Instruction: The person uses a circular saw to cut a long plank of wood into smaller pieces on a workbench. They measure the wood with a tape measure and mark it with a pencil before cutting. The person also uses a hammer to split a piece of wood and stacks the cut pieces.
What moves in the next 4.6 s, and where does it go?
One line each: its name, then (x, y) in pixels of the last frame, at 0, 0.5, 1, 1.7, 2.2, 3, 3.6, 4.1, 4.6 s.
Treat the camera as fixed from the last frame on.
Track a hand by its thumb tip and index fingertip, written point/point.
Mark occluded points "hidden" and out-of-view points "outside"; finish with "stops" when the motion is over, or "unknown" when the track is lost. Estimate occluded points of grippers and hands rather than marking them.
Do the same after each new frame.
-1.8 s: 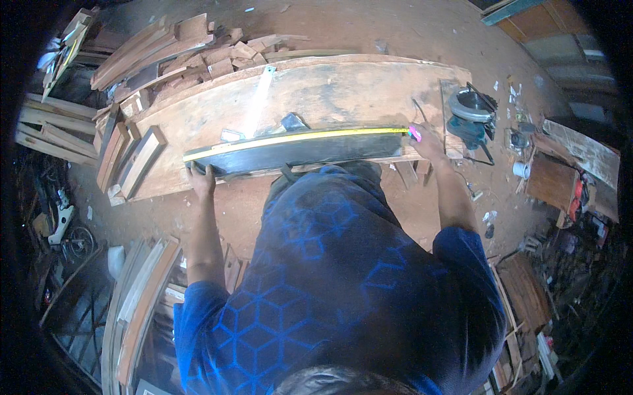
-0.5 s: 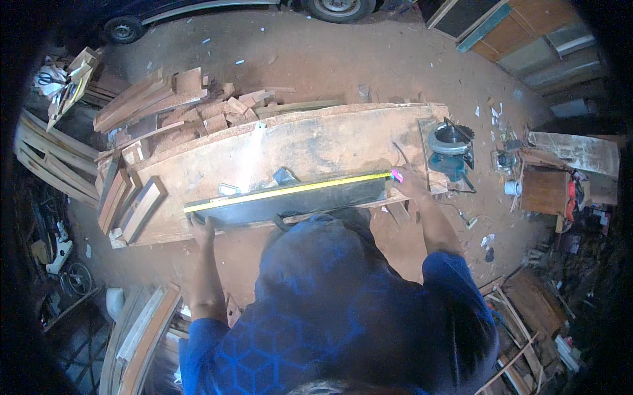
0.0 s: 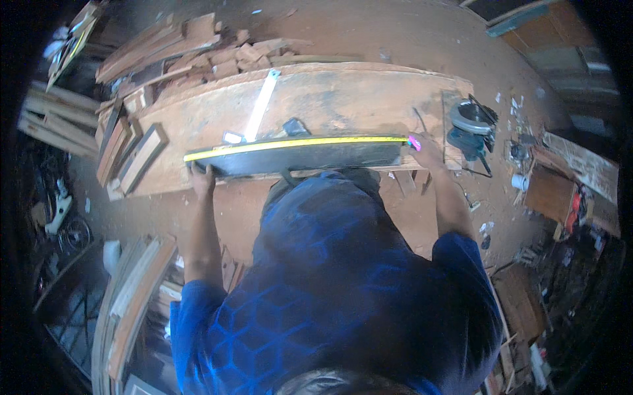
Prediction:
long dark grey wooden plank: (297, 157) (293, 157) (290, 153) (303, 167) (311, 153) (308, 140) (292, 146) (305, 150) (305, 150)
pink tape measure with yellow blade: (413, 143) (416, 144) (407, 148) (409, 90) (377, 71) (349, 46) (375, 135) (378, 128) (419, 137)
left hand: (208, 167)/(191, 162) (230, 165)/(211, 161) (282, 156)/(303, 154) (274, 172)/(282, 160) (295, 182)/(311, 147) (298, 165)/(316, 150) (296, 140)/(306, 140) (268, 136)/(272, 135) (308, 197)/(311, 196)
right hand: (408, 148)/(412, 133) (411, 152)/(413, 135) (405, 158)/(403, 141) (405, 98)/(395, 87) (382, 80)/(365, 75) (350, 58)/(338, 54) (371, 145)/(366, 136) (374, 136)/(375, 132) (415, 144)/(409, 133)

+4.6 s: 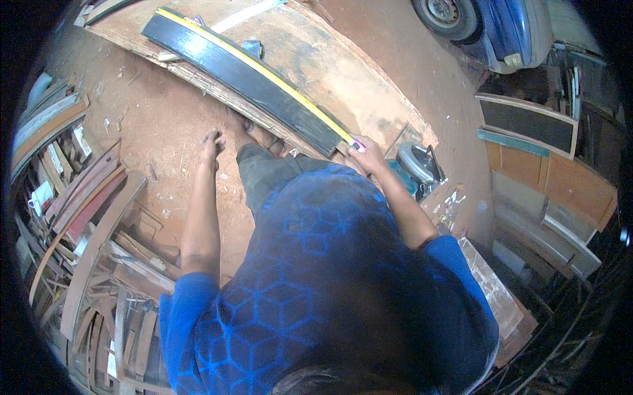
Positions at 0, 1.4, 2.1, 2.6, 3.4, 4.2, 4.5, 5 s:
left hand: (215, 128)/(219, 131) (224, 160)/(225, 162) (226, 131)/(221, 127) (247, 79)/(237, 65) (245, 77)/(235, 59) stops

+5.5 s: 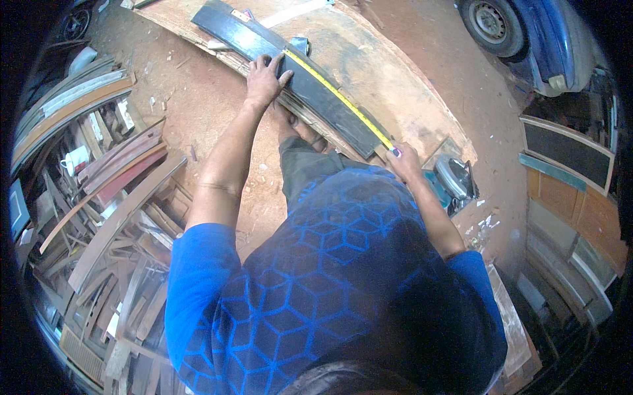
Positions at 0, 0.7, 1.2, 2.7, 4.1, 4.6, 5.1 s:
pink tape measure with yellow blade: (396, 152) (396, 153) (396, 154) (397, 154) (340, 84) (297, 44) (325, 77)
right hand: (389, 154)/(393, 143) (390, 155)/(393, 142) (390, 155)/(394, 144) (390, 155)/(393, 145) (328, 83)/(334, 80) (290, 47)/(306, 46) (316, 80)/(322, 73)

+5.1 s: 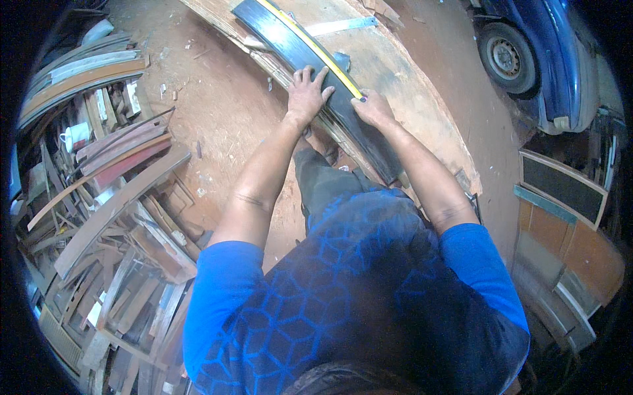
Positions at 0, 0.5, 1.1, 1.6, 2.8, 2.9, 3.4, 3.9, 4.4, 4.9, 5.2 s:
pink tape measure with yellow blade: (362, 99) (368, 109) (369, 108) (385, 110) (421, 181) (418, 176) (416, 175) (414, 175) stops
left hand: (332, 89)/(325, 69) (333, 88)/(327, 68) (333, 88)/(330, 71) (332, 88)/(329, 71) (330, 89)/(326, 72) (330, 89)/(326, 71) (330, 81)/(324, 70) (328, 71)/(318, 66) stops
right hand: (353, 100)/(358, 94) (360, 110)/(365, 102) (360, 109)/(365, 101) (376, 111)/(377, 101) (413, 181)/(417, 174) (411, 177)/(414, 169) (409, 176)/(411, 167) (405, 176)/(408, 169) stops

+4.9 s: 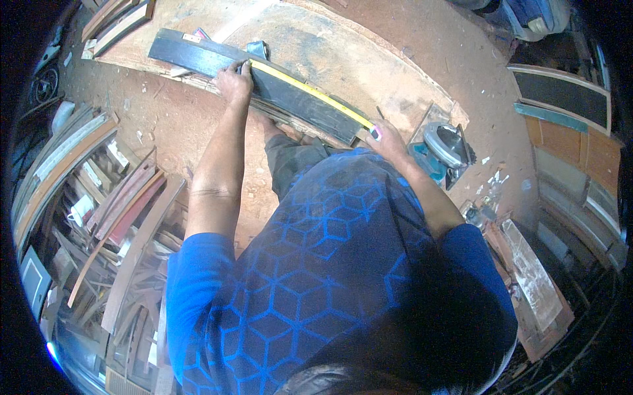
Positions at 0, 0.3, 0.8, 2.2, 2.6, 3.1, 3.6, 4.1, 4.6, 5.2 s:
long dark grey wooden plank: (255, 80) (255, 80) (255, 80) (255, 80) (239, 70) (178, 69) (181, 74) (180, 66) (184, 71) (162, 58)
pink tape measure with yellow blade: (375, 132) (375, 133) (376, 133) (335, 66) (312, 59) stops
left hand: (248, 64)/(241, 64) (248, 64)/(242, 64) (248, 64)/(241, 63) (171, 73)/(176, 99) (163, 79)/(179, 95) (152, 71)/(189, 59) (144, 71)/(170, 56) (132, 64)/(155, 50) (126, 64)/(148, 51) (142, 79)/(148, 25)
right hand: (362, 135)/(372, 121) (364, 135)/(373, 120) (368, 136)/(373, 120) (322, 67)/(344, 52) (266, 90)/(290, 74) (208, 89)/(231, 68) (228, 94)/(249, 66) (225, 68)/(257, 51) (210, 26)/(223, 29) (230, 38)/(225, 26)

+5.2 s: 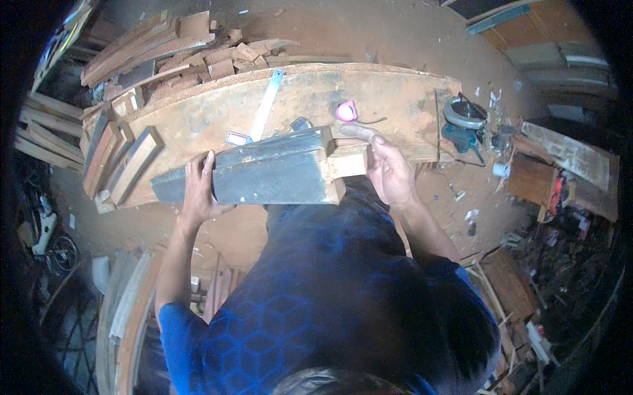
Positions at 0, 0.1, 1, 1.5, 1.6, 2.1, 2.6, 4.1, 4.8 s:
long dark grey wooden plank: (252, 174) (280, 175) (491, 161) (507, 157) (502, 154) (494, 151) (494, 146) (488, 143) (491, 157)
teal circular saw: (463, 124) (463, 124) (481, 125) (520, 188) (521, 190) (521, 170) (515, 160) (503, 133) (521, 140)
left hand: (236, 200)/(214, 151) (234, 205)/(212, 153) (440, 183)/(419, 138) (448, 160)/(446, 125) (445, 159)/(443, 125) (437, 165)/(440, 132) (443, 166)/(441, 133) (443, 167)/(441, 135) (437, 171)/(437, 136)
right hand: (377, 139)/(344, 129) (382, 145)/(347, 133) (452, 136)/(452, 132) (501, 196)/(501, 193) (502, 200)/(502, 198) (500, 187)/(499, 182) (497, 177)/(496, 169) (485, 141)/(484, 141) (505, 140)/(505, 138)

